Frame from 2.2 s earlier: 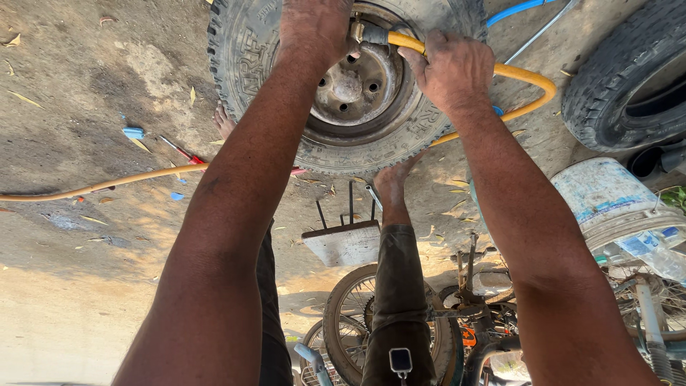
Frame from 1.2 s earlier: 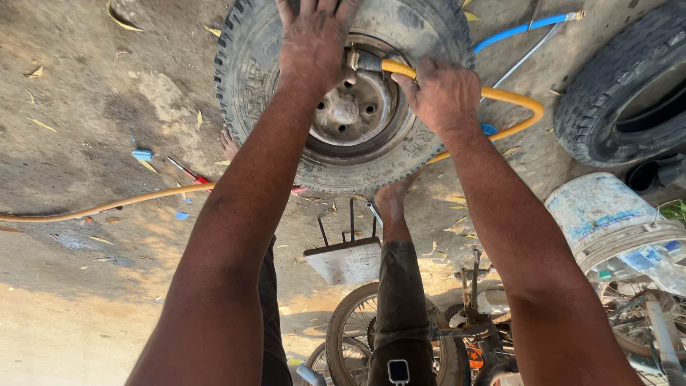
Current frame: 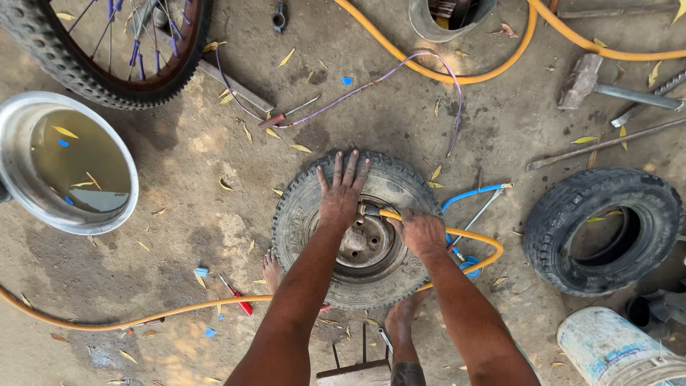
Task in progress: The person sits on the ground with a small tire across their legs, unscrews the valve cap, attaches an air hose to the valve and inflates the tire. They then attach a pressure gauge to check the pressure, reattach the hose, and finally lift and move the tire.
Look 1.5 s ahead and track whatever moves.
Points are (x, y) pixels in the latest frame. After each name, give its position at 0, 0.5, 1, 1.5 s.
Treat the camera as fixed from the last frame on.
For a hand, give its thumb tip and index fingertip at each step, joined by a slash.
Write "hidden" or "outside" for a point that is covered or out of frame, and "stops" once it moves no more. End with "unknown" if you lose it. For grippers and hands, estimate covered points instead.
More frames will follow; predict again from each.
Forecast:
left hand: (353, 208)/(370, 150) (356, 208)/(371, 154) (361, 219)/(370, 155) (364, 219)/(373, 152)

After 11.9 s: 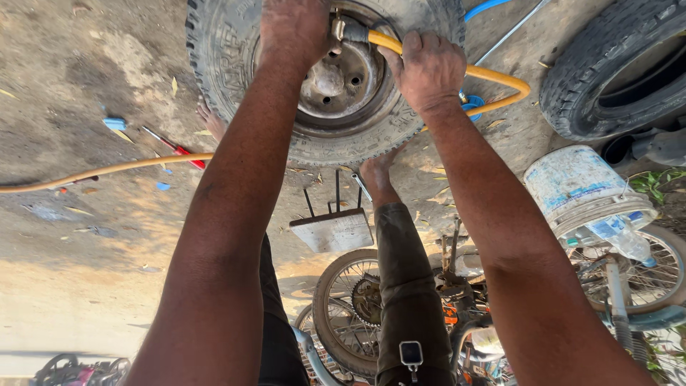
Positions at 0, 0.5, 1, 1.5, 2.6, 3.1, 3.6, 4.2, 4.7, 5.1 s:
yellow air hose with metal chuck: (490, 74) (490, 65) (522, 50) (465, 154) (487, 19) (481, 38) (477, 39) (480, 25) (479, 26) (475, 32)
left hand: (337, 45)/outside (319, 1)/outside (345, 20)/outside (393, 42)/(391, 21) outside (354, 11)/outside (340, 9)/outside (342, 6)/outside (340, 2)/outside (342, 2)/outside
right hand: (380, 50)/(413, 50) (378, 52)/(408, 50) (372, 17)/outside (415, 53)/(427, 11) outside (362, 1)/outside (362, 1)/outside outside outside outside

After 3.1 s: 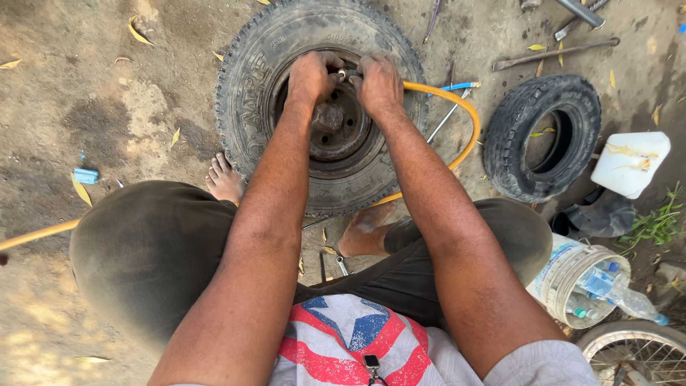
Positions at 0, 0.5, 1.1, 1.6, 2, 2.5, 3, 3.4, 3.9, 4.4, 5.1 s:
left hand: (347, 77)/(346, 58) (337, 77)/(336, 56) (336, 81)/(333, 63) (335, 79)/(333, 61) (337, 75)/(336, 55) (335, 78)/(340, 59) stops

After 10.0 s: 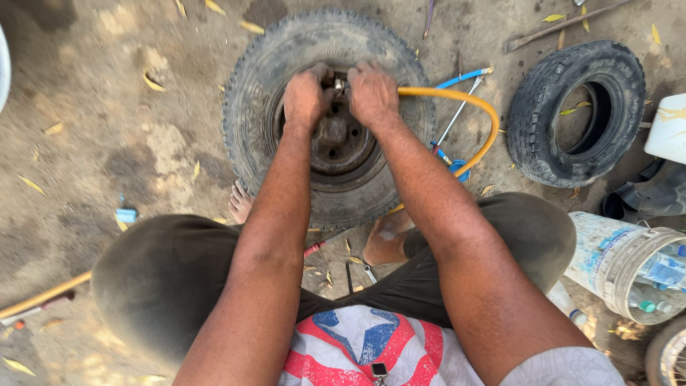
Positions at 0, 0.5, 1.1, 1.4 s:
left hand: (332, 91)/(331, 73) (338, 220)/(332, 185) outside/(352, 372) outside/(355, 382)
right hand: (360, 88)/(361, 85) (348, 84)/(348, 80) stops

